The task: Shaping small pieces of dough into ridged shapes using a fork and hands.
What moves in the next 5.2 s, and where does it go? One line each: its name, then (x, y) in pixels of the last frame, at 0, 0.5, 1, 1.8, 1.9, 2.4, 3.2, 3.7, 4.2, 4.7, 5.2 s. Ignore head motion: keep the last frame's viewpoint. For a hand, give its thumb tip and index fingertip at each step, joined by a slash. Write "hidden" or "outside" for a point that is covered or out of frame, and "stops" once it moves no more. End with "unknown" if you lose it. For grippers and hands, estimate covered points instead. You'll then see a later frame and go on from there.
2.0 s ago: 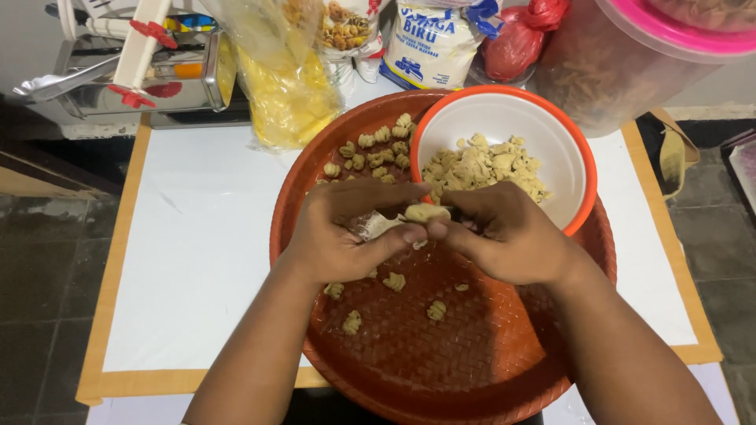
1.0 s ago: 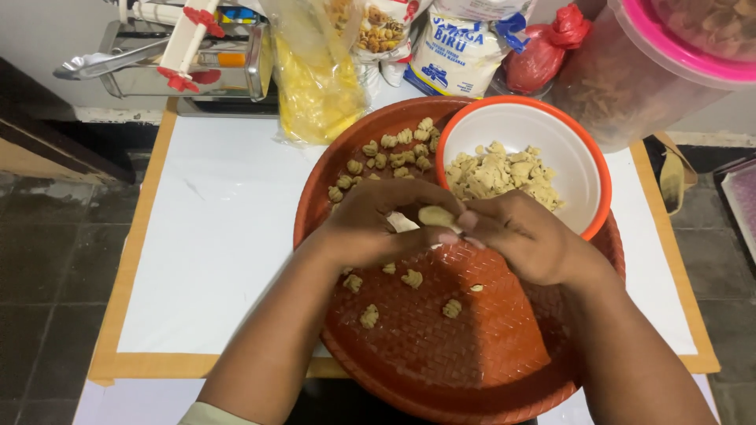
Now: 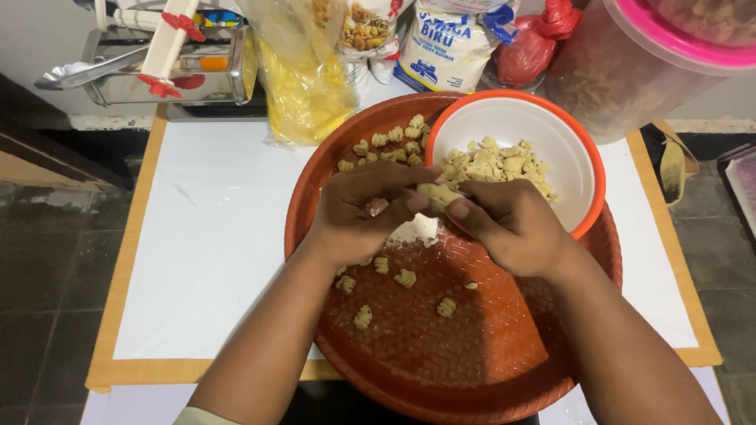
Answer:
metal fork: (462, 227) (463, 226) (485, 180) (503, 142) (498, 146) (491, 136) (486, 145) (471, 170) (465, 169) (471, 157) (474, 147)
small piece of dough: (439, 196) (442, 219) (464, 170) (492, 118) (479, 121) (467, 117) (467, 120) (450, 143) (445, 140) (454, 130) (465, 117)
left hand: (427, 198)/(437, 175) (414, 194)/(422, 203) (443, 204)/(438, 191) (478, 120)/(491, 83) (465, 125)/(476, 92) (455, 123)/(466, 88) (439, 130)/(464, 84) (444, 146)/(449, 117) (426, 134)/(454, 113) (424, 121)/(478, 90) (399, 109)/(478, 76)
right hand: (450, 195)/(474, 233) (453, 218)/(479, 244) (502, 166)/(471, 191) (507, 148)/(504, 112) (487, 152)/(499, 113) (495, 147)/(485, 114) (492, 155)/(498, 197) (482, 171)/(475, 213) (479, 173)/(472, 216) (475, 166)/(488, 210) (478, 156)/(487, 202)

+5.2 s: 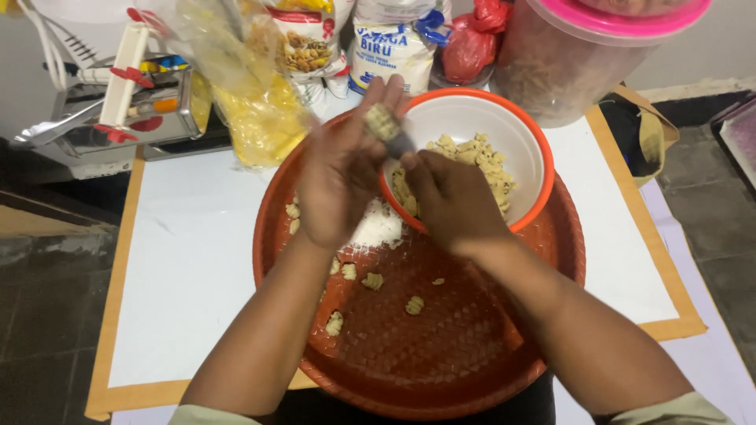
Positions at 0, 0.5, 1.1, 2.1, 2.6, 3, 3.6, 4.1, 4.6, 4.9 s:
metal fork: (403, 148) (412, 140) (415, 137) (407, 139) (409, 143) (409, 145) (415, 203) (415, 264) stops
small piece of dough: (380, 122) (392, 115) (397, 111) (383, 115) (382, 124) (381, 127) (381, 183) (377, 247) (378, 242) (373, 241)
left hand: (309, 124)/(376, 84) (342, 116)/(409, 94) (333, 110)/(431, 129) (313, 114)/(393, 90) (305, 123)/(412, 122) (306, 116)/(407, 124) (313, 166)/(404, 187) (312, 236)/(396, 254) (324, 243)/(394, 240) (330, 246)/(380, 242)
right hand: (406, 156)/(427, 198) (415, 149)/(434, 189) (424, 144)/(419, 184) (412, 150)/(423, 190) (420, 148)/(419, 191) (420, 152)/(421, 190) (429, 214)/(440, 250) (429, 274)/(438, 315) (421, 269)/(442, 318) (426, 273)/(446, 319)

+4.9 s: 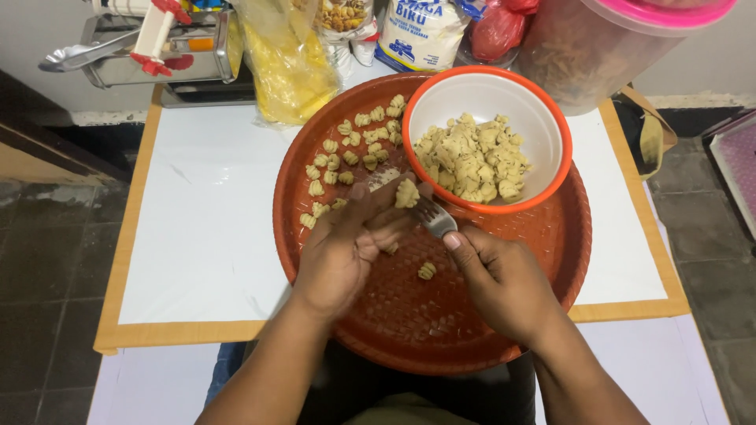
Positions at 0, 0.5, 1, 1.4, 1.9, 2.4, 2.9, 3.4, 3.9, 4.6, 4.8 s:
metal fork: (443, 224) (448, 229) (450, 229) (452, 236) (456, 260) (459, 263) (463, 255) (454, 253) (446, 227) (450, 245) (451, 248)
small piece of dough: (406, 194) (415, 204) (423, 211) (408, 205) (403, 241) (411, 264) (403, 258) (401, 252) (390, 215) (388, 239) (384, 245)
left hand: (372, 189)/(416, 193) (424, 222)/(415, 190) (431, 223)/(416, 203) (414, 219)/(416, 190) (406, 261)/(405, 229) (410, 279)/(428, 253) (397, 267)/(418, 253) (405, 265)/(417, 252) (390, 226)/(393, 212) (387, 247)/(396, 236) (384, 250)/(393, 237)
right hand: (450, 231)/(464, 276) (459, 238)/(467, 280) (457, 243)/(474, 279) (460, 249)/(474, 283) (476, 273)/(502, 293) (483, 273)/(525, 292) (486, 267)/(511, 287) (477, 268)/(496, 282) (472, 249)/(472, 253) (491, 242)/(458, 220) (490, 245)/(457, 225)

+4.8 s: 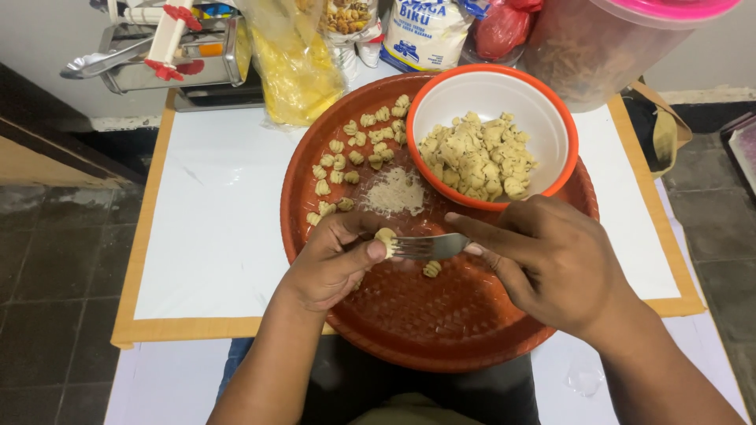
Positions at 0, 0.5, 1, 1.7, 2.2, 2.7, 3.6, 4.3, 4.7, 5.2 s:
metal fork: (450, 244) (466, 250) (494, 229) (505, 144) (486, 164) (514, 134) (510, 121) (541, 101) (482, 151) (505, 138)
small piece of dough: (385, 242) (401, 246) (382, 241) (382, 269) stops
small piece of dough: hidden hidden hidden hidden hidden hidden (481, 110) (466, 131) (468, 147) (471, 166)
left hand: (385, 247)/(394, 235) (402, 253)/(409, 243) (388, 252)/(382, 236) (416, 210)/(420, 183) (449, 194)/(437, 175) (449, 190)/(438, 176) (472, 100)/(475, 96) (456, 129)/(473, 140) (465, 143)/(482, 156) (462, 146)/(479, 145)
right hand: (489, 241)/(456, 222) (505, 246)/(474, 221) (526, 242)/(507, 217) (571, 150)/(545, 147) (508, 158)/(520, 156) (548, 130)/(536, 130) (528, 125)/(516, 132) (556, 117)/(551, 110) (481, 165)/(486, 143) (494, 162)/(495, 156)

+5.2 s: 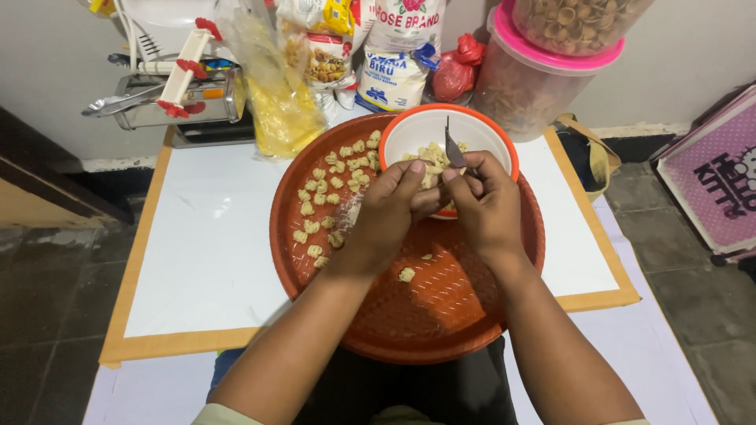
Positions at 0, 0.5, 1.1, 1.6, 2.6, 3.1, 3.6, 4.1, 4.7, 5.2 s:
metal fork: (455, 155) (452, 173) (491, 140) (439, 192) (444, 157) (417, 190) (426, 169) (434, 150) (399, 242) (417, 251)
small piece of dough: (430, 178) (434, 187) (414, 182) (421, 178) hidden hidden hidden (400, 258) (381, 219) (409, 221)
left hand: (421, 160)/(435, 161) (428, 166)/(437, 169) (414, 178)/(420, 179) (417, 184)/(421, 179) (395, 168)/(413, 166) (384, 205)/(423, 182) (415, 214)/(399, 229) (413, 260)/(422, 252) (349, 204)/(405, 182) (390, 233)/(415, 185)
right hand: (448, 175)/(449, 169) (455, 188)/(452, 173) (482, 146)/(476, 139) (441, 197)/(436, 182) (452, 169)/(459, 140) (384, 253)/(427, 155) (382, 273)/(416, 224) (440, 180)/(446, 155) (409, 258)/(421, 290) (427, 263)/(442, 288)

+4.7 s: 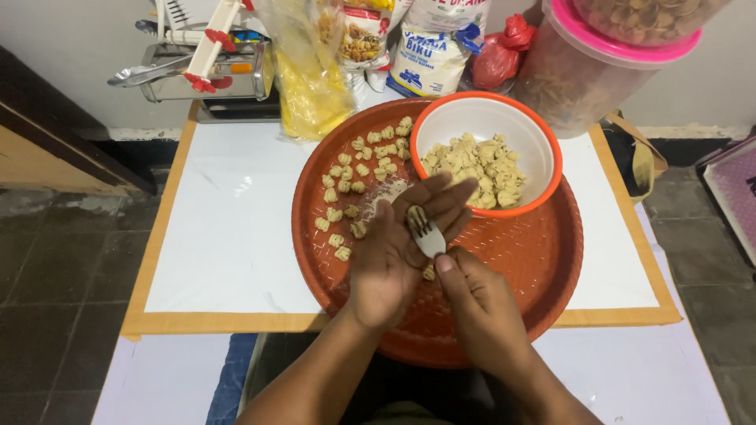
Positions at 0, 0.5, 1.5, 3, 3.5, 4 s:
metal fork: (432, 243) (451, 254) (464, 299) (468, 291) stops
small piece of dough: (417, 218) (448, 223) (448, 287) (451, 279) (471, 293) (439, 281)
left hand: (387, 202)/(449, 181) (433, 239)/(460, 186) (442, 300)/(463, 285) (452, 286)/(476, 268) (457, 293)/(474, 279) (447, 295)/(464, 285)
right hand: (443, 261)/(452, 295) (461, 268)/(475, 296) (481, 297)/(496, 332) (465, 294)/(467, 320) (481, 293)/(487, 326) (451, 287)/(458, 320)

